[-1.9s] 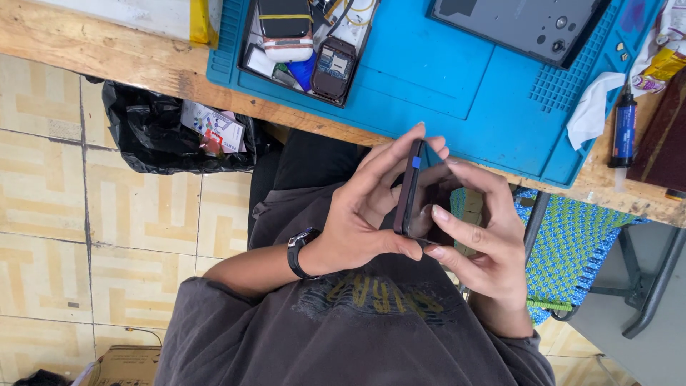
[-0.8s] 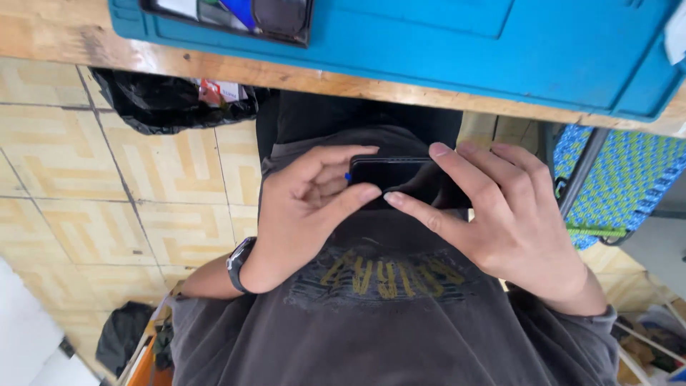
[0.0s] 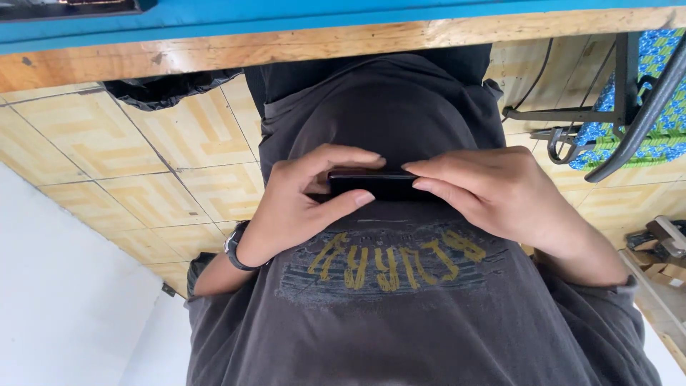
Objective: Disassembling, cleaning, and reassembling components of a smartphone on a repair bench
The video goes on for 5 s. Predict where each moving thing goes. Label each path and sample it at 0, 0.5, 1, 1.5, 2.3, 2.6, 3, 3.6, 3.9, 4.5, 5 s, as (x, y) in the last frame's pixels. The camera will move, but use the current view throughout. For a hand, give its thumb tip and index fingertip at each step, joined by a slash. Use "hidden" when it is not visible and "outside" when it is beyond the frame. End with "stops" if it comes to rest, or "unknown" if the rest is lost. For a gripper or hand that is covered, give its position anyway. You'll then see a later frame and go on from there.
black smartphone: (394, 184) (412, 183) (409, 187) (472, 159) hidden hidden hidden hidden hidden hidden hidden
left hand: (367, 187)/(374, 162) (373, 177)/(381, 169) (369, 182)/(379, 171) (330, 207)/(331, 168) unknown
right hand: (421, 191)/(411, 167) (464, 194)/(450, 160) (459, 201)/(444, 165) (620, 172)/(626, 128) unknown

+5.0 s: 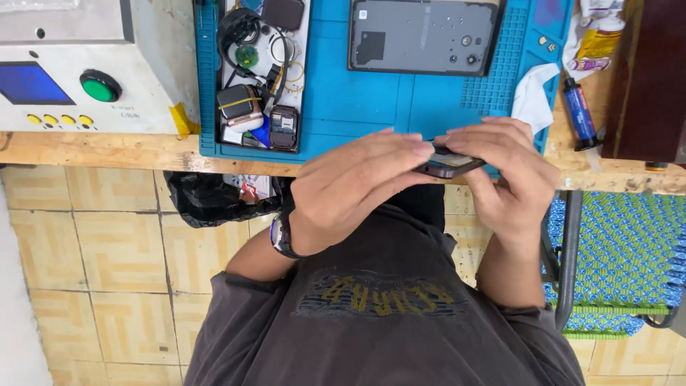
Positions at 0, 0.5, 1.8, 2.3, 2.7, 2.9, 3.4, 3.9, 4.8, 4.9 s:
black smartphone: (442, 160) (460, 161) (487, 170) (455, 162) (434, 191) (434, 189) (494, 179) (521, 177) (521, 170) (519, 169)
grey phone back cover: (423, 36) (423, 36) (423, 36) (423, 36) (423, 36) (423, 36) (420, 38) (412, 110) (406, 108) (405, 102)
shallow black cardboard box: (426, 29) (426, 29) (426, 29) (426, 29) (426, 29) (426, 29) (422, 30) (412, 100) (402, 113) (402, 113)
left hand: (431, 180)/(422, 153) (421, 171)/(418, 156) (448, 178)/(445, 132) (423, 187)/(423, 167) (416, 205)/(398, 211) (421, 202)/(394, 203) (392, 79)/(396, 64) (364, 135)/(386, 135) (381, 122)/(364, 76) (377, 112)/(366, 63)
right hand: (460, 154)/(453, 145) (484, 163)/(481, 153) (511, 183)/(535, 186) (492, 206)/(542, 177) (436, 224)/(442, 174) (433, 212)/(438, 179) (491, 199)/(485, 168) (518, 201)/(515, 168) (515, 194)/(514, 159) (514, 193)/(513, 159)

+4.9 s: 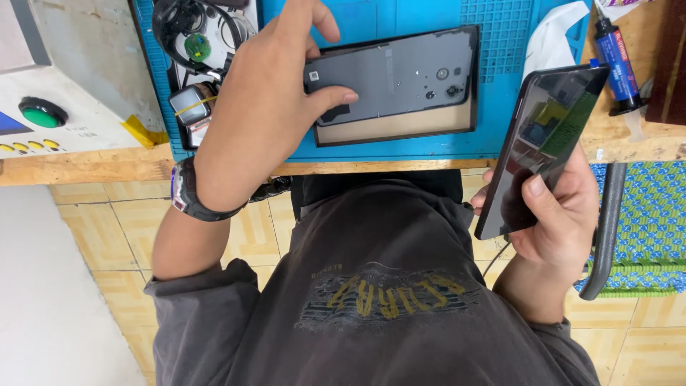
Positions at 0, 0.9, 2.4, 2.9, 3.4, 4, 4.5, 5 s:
black smartphone: (539, 148) (551, 138) (560, 62) (554, 76) (547, 79) (542, 56) (516, 19) (495, 117)
grey phone back cover: (388, 79) (402, 78) (430, 56) (402, 90) (399, 93) (397, 79) (366, 71) (347, 98)
small black SIM tray: hidden (426, 71) (426, 71) (426, 71) (423, 72) (413, 62) (334, 49) (389, 106)
left hand: (354, 96)/(325, 41) (339, 97)/(343, 90) (400, 78)/(406, 61) (377, 65)/(380, 43) (401, 35)/(425, 29) (401, 43)/(398, 40) (316, 50)/(331, 29) (376, 129)/(377, 100)
right hand: (530, 181)/(533, 132) (539, 172)/(546, 135) (536, 106)/(552, 58) (529, 124)/(549, 73) (531, 129)/(543, 69) (526, 99)/(541, 39) (500, 40)/outside (500, 146)/(486, 94)

